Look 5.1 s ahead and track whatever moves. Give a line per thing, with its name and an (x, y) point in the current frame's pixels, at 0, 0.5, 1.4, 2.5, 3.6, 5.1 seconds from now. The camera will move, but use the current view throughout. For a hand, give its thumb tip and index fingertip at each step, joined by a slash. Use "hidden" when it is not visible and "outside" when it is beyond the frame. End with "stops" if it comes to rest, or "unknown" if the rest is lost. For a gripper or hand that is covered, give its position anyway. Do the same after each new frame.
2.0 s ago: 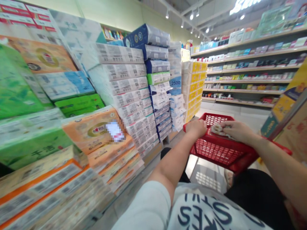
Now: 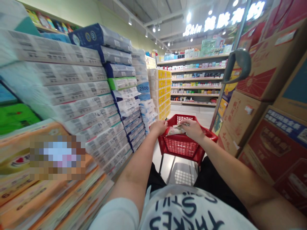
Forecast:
right hand: (180, 125)/(179, 125) (178, 127)/(178, 130) (178, 125)/(177, 127) (176, 131)/(174, 128) (181, 127)/(176, 126) (179, 126)/(179, 128)

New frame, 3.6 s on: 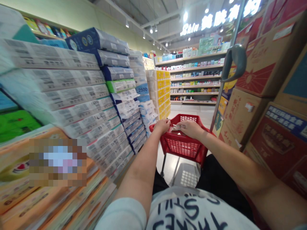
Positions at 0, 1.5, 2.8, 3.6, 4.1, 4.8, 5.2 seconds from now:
small crumpled whitish cloth: (175, 128) (176, 127) (177, 128) (176, 128) (174, 130) (178, 130) (181, 131)
right hand: (180, 128)/(176, 126) (178, 126)/(179, 129) (179, 126)/(181, 129) (179, 126)/(181, 130) (177, 128)/(176, 129) (182, 129)/(183, 132) (186, 131)/(185, 131)

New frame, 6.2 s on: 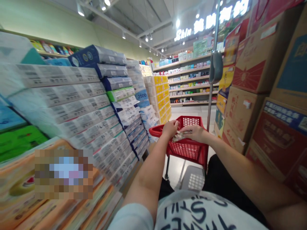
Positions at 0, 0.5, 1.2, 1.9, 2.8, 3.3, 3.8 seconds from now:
left hand: (178, 122)/(178, 124) (176, 121)/(177, 124) (176, 121)/(177, 124) (175, 125)/(173, 129) stops

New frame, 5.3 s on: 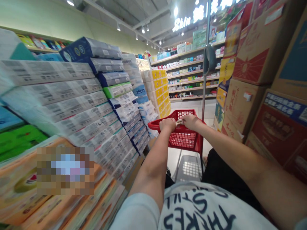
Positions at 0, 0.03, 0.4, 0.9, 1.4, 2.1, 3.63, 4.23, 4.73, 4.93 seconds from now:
small crumpled whitish cloth: (180, 122) (180, 122) (180, 123) (180, 125) (180, 127) (180, 125) (185, 125) (187, 127) (187, 129) (187, 130)
right hand: (184, 122)/(182, 123) (184, 122)/(182, 123) (184, 122)/(181, 121) (183, 122)/(178, 122) (184, 123)/(178, 122) (182, 122)/(179, 122) (186, 124)/(186, 125) (187, 126)/(190, 129) unknown

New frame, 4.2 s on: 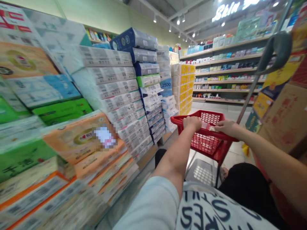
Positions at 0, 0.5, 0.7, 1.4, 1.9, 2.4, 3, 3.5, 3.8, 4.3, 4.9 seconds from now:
small crumpled whitish cloth: (213, 128) (212, 130) (212, 131) (207, 128) (200, 125) (201, 128) (199, 126) (200, 128) (200, 128) (200, 129) (196, 128)

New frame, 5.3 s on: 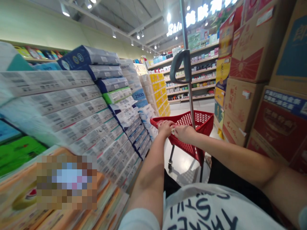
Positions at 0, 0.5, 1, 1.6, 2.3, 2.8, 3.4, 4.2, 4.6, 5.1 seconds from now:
small crumpled whitish cloth: (174, 131) (173, 132) (175, 130) (179, 133) (181, 132) (180, 131) (182, 134) (187, 130) hidden hidden
left hand: (173, 125)/(175, 124) (172, 124)/(174, 124) (172, 123)/(174, 124) (173, 123)/(175, 124) (174, 123)/(176, 124) (175, 124)/(177, 125) (176, 124)/(178, 125) (184, 128)/(186, 129) (182, 131)/(184, 130) (182, 132)/(184, 129)
right hand: (174, 131)/(177, 130) (175, 132)/(175, 132) (177, 132)/(177, 132) (182, 134)/(179, 134) (183, 132)/(183, 134) (183, 133)/(184, 135) (187, 135)/(183, 132) (186, 126)/(186, 125) (178, 136)/(176, 137) (179, 136)/(179, 138)

